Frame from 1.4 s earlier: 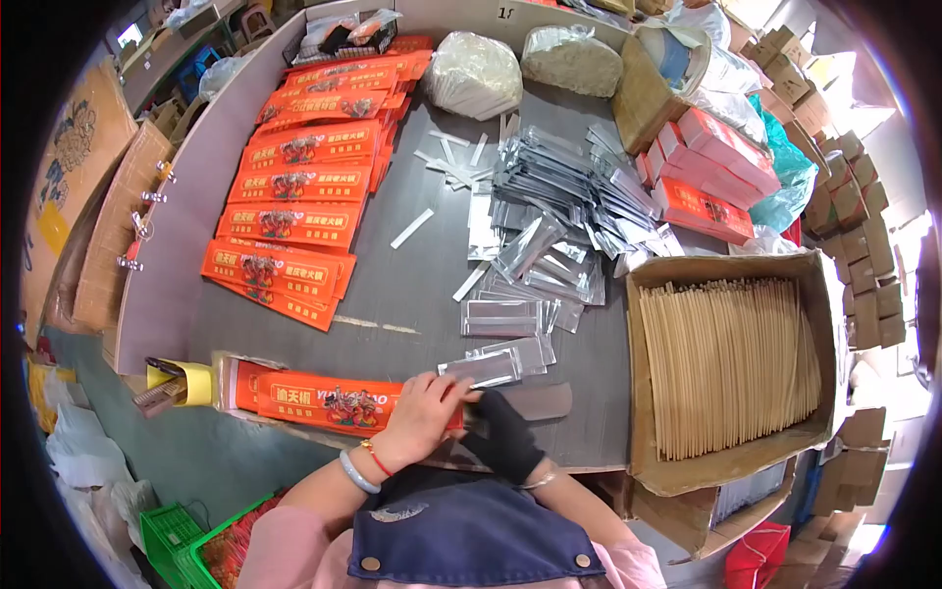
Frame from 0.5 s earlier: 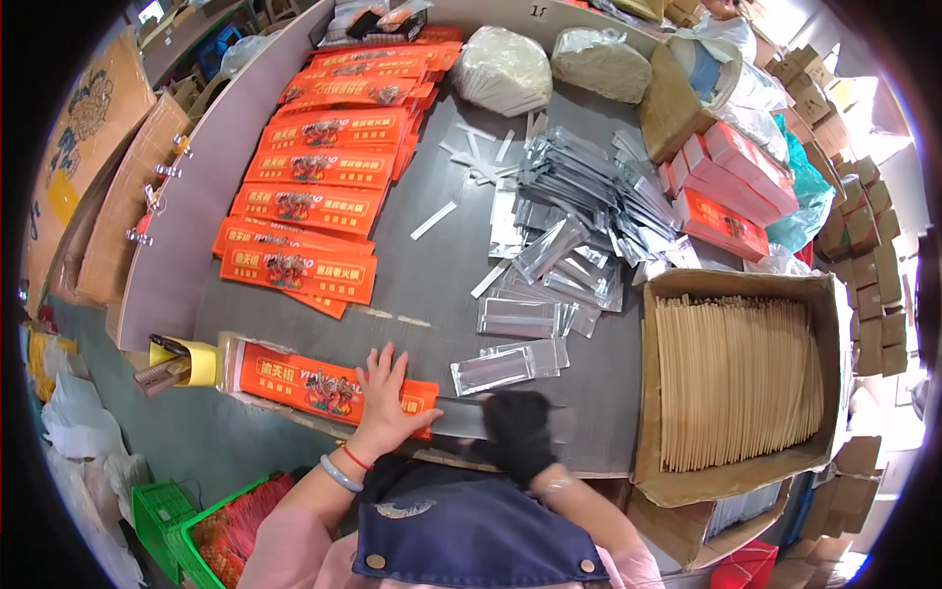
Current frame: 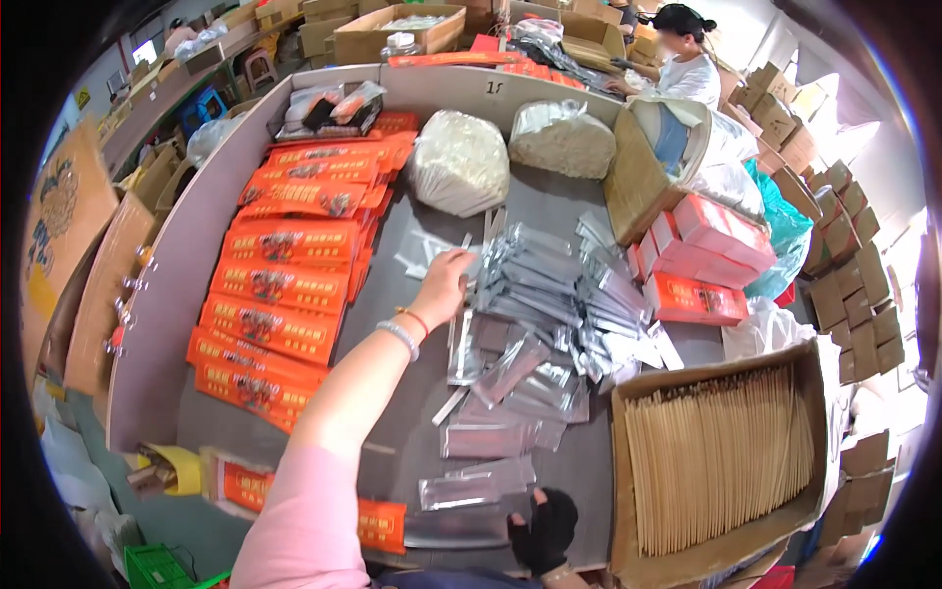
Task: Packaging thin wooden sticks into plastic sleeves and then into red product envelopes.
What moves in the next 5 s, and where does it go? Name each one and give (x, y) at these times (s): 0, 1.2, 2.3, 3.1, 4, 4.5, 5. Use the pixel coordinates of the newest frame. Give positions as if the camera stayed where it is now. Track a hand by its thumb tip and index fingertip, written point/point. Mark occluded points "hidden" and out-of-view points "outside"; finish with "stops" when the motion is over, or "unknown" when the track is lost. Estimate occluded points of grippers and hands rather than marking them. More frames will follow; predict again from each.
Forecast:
curved metal guide blade: (459, 529) (459, 529) (459, 529) (459, 529) (459, 529) (481, 527) (495, 544)
red printed envelope: (312, 508) (312, 508) (312, 508) (312, 508) (333, 514) (303, 468) (248, 384)
pair of wooden chopsticks: hidden hidden hidden (643, 455) (479, 516) hidden hidden
clear silver plastic sleeve: (458, 490) (458, 490) (458, 490) (468, 486) (455, 526) hidden hidden
left hand: (464, 279)/(472, 257) (462, 277)/(468, 261) (402, 420)/(403, 413) (457, 493)/(453, 479) (431, 544)/(431, 506) (393, 512)/(405, 507) (419, 525)/(374, 472)
right hand: (511, 517)/(538, 492) (513, 520)/(533, 496) (636, 509)/(650, 504) (655, 504)/(653, 503) (507, 527)/(511, 515) (491, 542)/(512, 509) (494, 553)/(509, 519)

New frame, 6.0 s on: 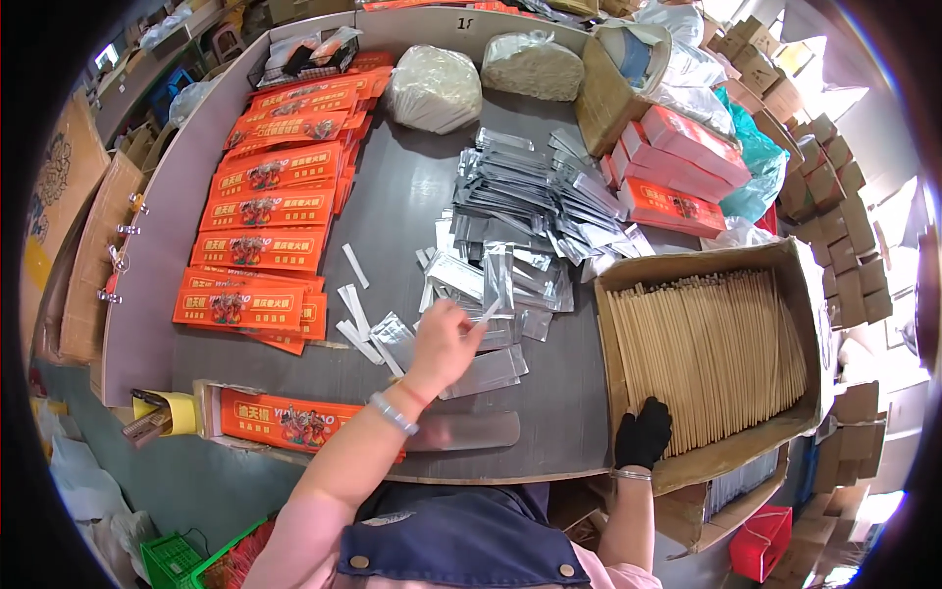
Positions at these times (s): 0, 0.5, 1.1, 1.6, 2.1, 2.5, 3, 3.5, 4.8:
curved metal guide blade: (453, 431) (453, 431) (453, 431) (464, 433) (495, 430) (445, 437) (458, 434) (458, 434) (474, 433)
red printed envelope: (309, 426) (309, 426) (329, 430) (329, 434) (236, 301) stops
pair of wooden chopsticks: (630, 353) (624, 351) (458, 430) hidden hidden hidden hidden hidden hidden
clear silver plastic sleeve: (497, 280) (499, 316) (460, 434) hidden hidden hidden hidden hidden hidden
clear silver plastic sleeve: (395, 343) (395, 343) (395, 343) (395, 343) (395, 343) (395, 343) (416, 379) (423, 381) hidden
left hand: (479, 329)/(465, 331) (485, 347)/(476, 315) (424, 460)/(422, 413) (425, 452)/(442, 428) (421, 435)/(378, 382) (416, 430)/(393, 381) (414, 379)/(416, 372) (414, 395)/(413, 380) (426, 451)/(437, 435)
right hand: (632, 411)/(641, 412) (641, 411)/(641, 410) (503, 438)/(500, 423) (466, 451)/(477, 408) (496, 452)/(512, 411) (437, 459)/(445, 414) (633, 409)/(650, 401) (631, 411)/(642, 410) (477, 461)/(486, 414)

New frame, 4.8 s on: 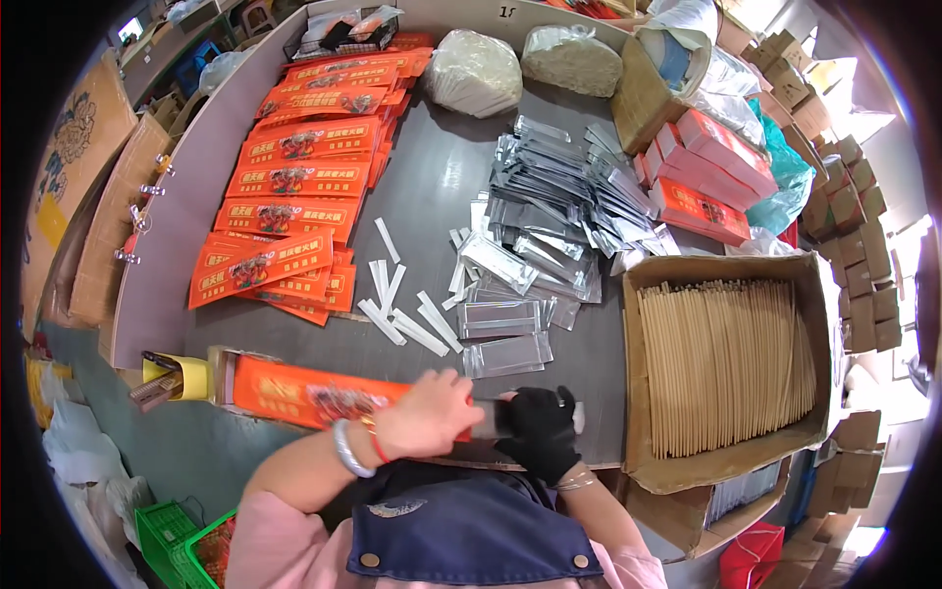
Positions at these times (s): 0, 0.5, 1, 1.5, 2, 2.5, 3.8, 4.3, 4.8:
curved metal guide blade: (497, 417) (523, 416) (469, 415) (488, 415) (488, 415) (488, 415) (522, 410) (471, 414) (487, 415)
red printed envelope: (353, 403) (262, 323) stops
pair of wooden chopsticks: hidden hidden hidden hidden (634, 352) (562, 386) hidden hidden hidden
clear silver plastic sleeve: (499, 318) (499, 318) (499, 318) (499, 318) (505, 317) (492, 413) hidden hidden hidden
left hand: (447, 431)/(461, 415) (441, 415)/(404, 362) (432, 389)/(420, 351) (468, 338)/(467, 322) (488, 331)/(494, 314) (452, 429)/(454, 392) (445, 416)/(408, 359) (434, 383)/(424, 345) (475, 358)/(471, 352)
right hand: (496, 445)/(511, 399) (515, 438)/(535, 399) (472, 430)/(485, 393) (654, 406)/(667, 402) (646, 400)/(653, 404) (614, 412)/(615, 402) (523, 435)/(548, 396) (496, 418)/(516, 386) (652, 407)/(662, 406)

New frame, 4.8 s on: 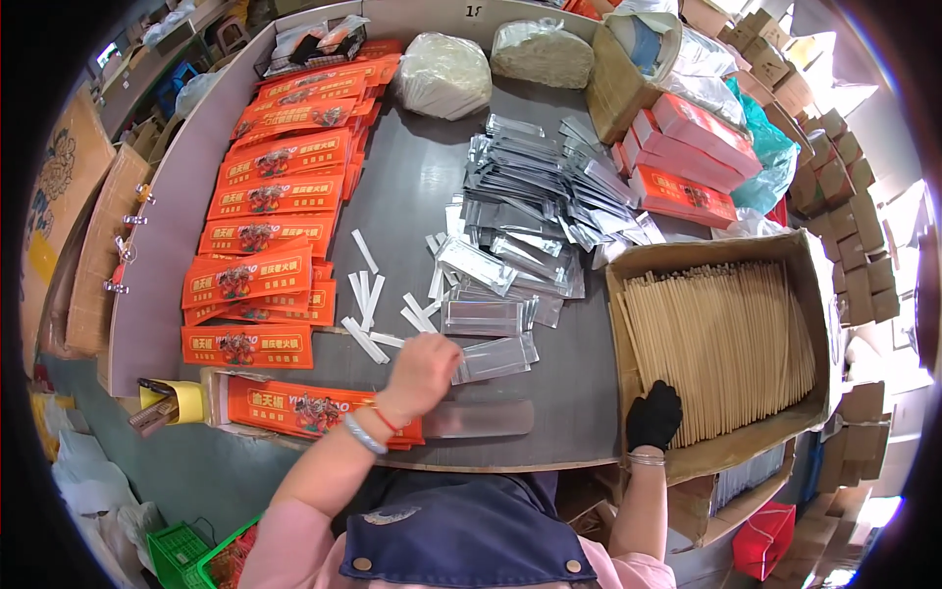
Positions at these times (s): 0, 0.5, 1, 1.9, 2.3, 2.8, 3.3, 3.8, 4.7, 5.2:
curved metal guide blade: (467, 420) (467, 420) (467, 420) (484, 420) (514, 402) (513, 423) (460, 420) (473, 419) stops
red printed envelope: (324, 411) (324, 411) (337, 417) (336, 417) (240, 337) stops
red printed envelope: hidden hidden hidden hidden (323, 413) (323, 413) (323, 413) (323, 413) (323, 413) (358, 415)
pair of wooden chopsticks: hidden (626, 341) (477, 418) hidden hidden hidden hidden hidden hidden hidden
clear silver plastic sleeve: (492, 358) (497, 386) (471, 420) hidden hidden hidden hidden hidden hidden hidden
clear silver plastic sleeve: hidden hidden (485, 355) (485, 355) (485, 355) (485, 355) (485, 355) (491, 354) (477, 418) hidden
left hand: (457, 364)/(452, 358) (478, 403)/(475, 385) (435, 450)/(437, 402) (438, 434)/(449, 421) (428, 415)/(402, 369) (428, 426)/(396, 374) (413, 393)/(396, 350) (466, 365)/(461, 354) (425, 442)/(422, 402) (456, 440)/(460, 393)
right hand: (643, 397)/(653, 395) (639, 403)/(646, 399) (525, 430)/(521, 418) (483, 443)/(498, 395) (510, 426)/(536, 390) (509, 448)/(524, 406) (476, 428)/(493, 389) (643, 398)/(657, 394) (585, 423)/(583, 414) (485, 426)/(493, 410)

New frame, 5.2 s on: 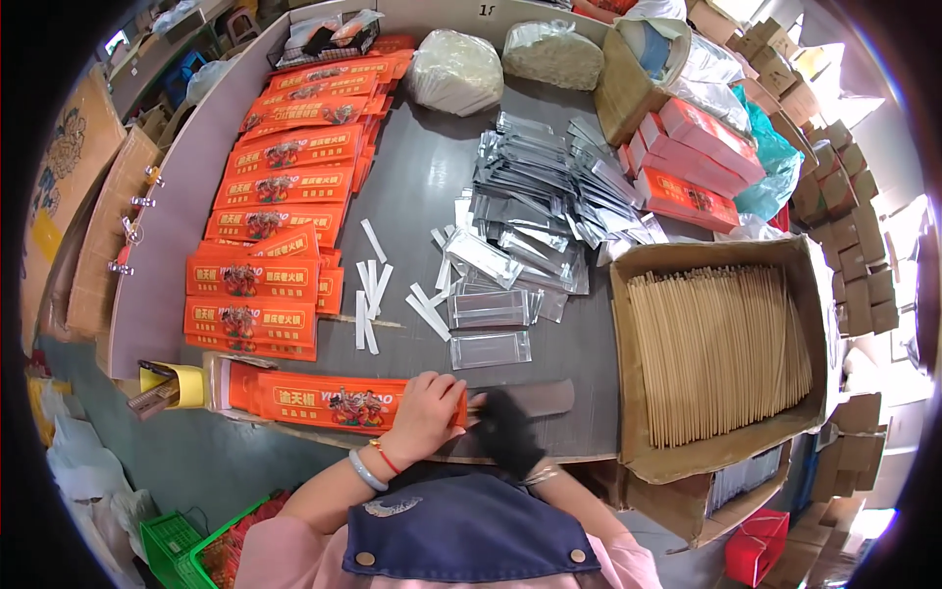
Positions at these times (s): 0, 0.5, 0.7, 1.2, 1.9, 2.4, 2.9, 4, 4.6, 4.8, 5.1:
curved metal guide blade: (523, 401) (528, 379) (516, 388) (472, 420) (475, 416) (475, 416) (475, 416) (500, 391) (511, 378) stops
red printed envelope: (361, 403) (279, 300) (247, 268) (247, 268) (247, 268) (247, 268) (247, 268) (247, 268) (247, 268) hidden hidden
red printed envelope: hidden (328, 402) (328, 402) (328, 402) (328, 402) (328, 402) (328, 402) (351, 403) (250, 323) (252, 282) (270, 244)
clear silver plastic sleeve: (490, 349) (490, 349) (490, 349) (490, 349) (490, 349) (489, 356) (477, 413) hidden hidden hidden hidden
left hand: (457, 431)/(462, 384) (375, 341)/(375, 321) (435, 396)/(414, 351) (431, 413)/(404, 360) (456, 350)/(453, 341) (481, 363)/(477, 347) (434, 426)/(433, 383) (460, 417)/(465, 377) (365, 335)/(366, 326) (289, 339)/(265, 272) (312, 302)/(276, 236)
right hand: (486, 419)/(494, 403) (521, 410)/(548, 373) (514, 413)/(542, 378) (463, 443)/(478, 401) (639, 392)/(653, 384) (638, 390)/(652, 383) (556, 413)/(554, 398) (504, 399)/(507, 377) (513, 396)/(524, 389) (519, 397)/(536, 383) (516, 402)/(537, 378)

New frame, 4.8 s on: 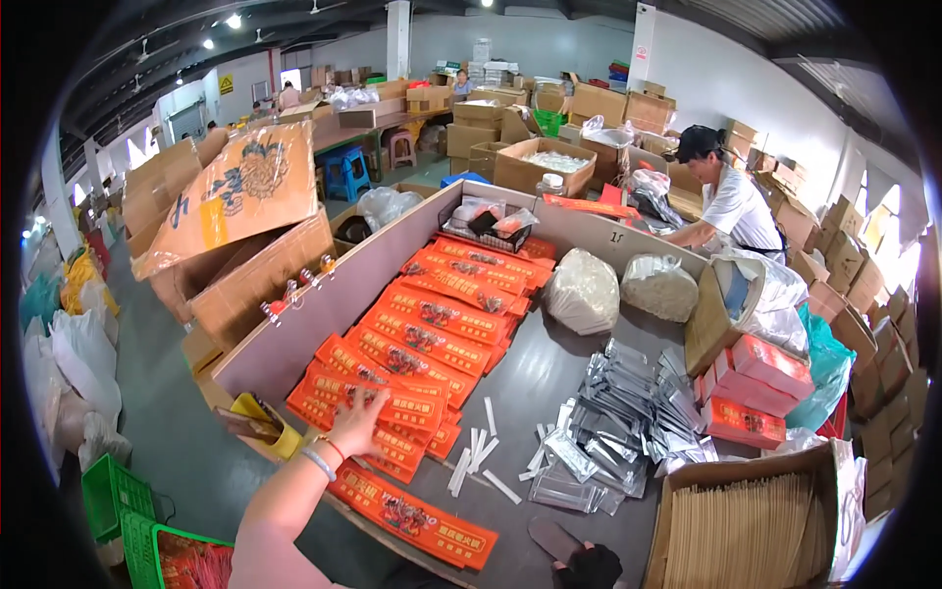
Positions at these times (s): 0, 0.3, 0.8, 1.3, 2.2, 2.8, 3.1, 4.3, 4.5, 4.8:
curved metal guide blade: (567, 549) (566, 551) (565, 553) (564, 555) (532, 574) (506, 558) stops
red printed envelope: (374, 398) (396, 375) (434, 320) (410, 355) stops
pair of wooden chopsticks: hidden hidden hidden hidden hidden hidden hidden (586, 525) (594, 524) (566, 535)
clear silver plastic sleeve: hidden hidden hidden (560, 494) (560, 494) (560, 494) (560, 494) (548, 524) (546, 524) (523, 557)
white paper toothpick packet: (502, 486) (502, 486) (502, 486) (502, 486) (502, 486) (502, 486) (505, 489) (554, 520) (554, 518) (532, 548)
left hand: (385, 455)/(390, 397) (412, 437)/(404, 372) (455, 372)/(458, 323) (445, 568)/(479, 558) (471, 550)/(456, 506) (483, 522)/(486, 485) (486, 486)/(488, 482) (538, 524)/(539, 519) (538, 520)/(538, 517) (512, 554)/(513, 546)
right hand: (560, 565)/(579, 557) (556, 568)/(581, 553) (554, 570)/(579, 557) (554, 572)/(584, 550) outside/(550, 560) (539, 566)/(565, 539) (661, 588)/(674, 587) (616, 569)/(615, 558) (618, 569)/(619, 560) (596, 575)/(598, 563)

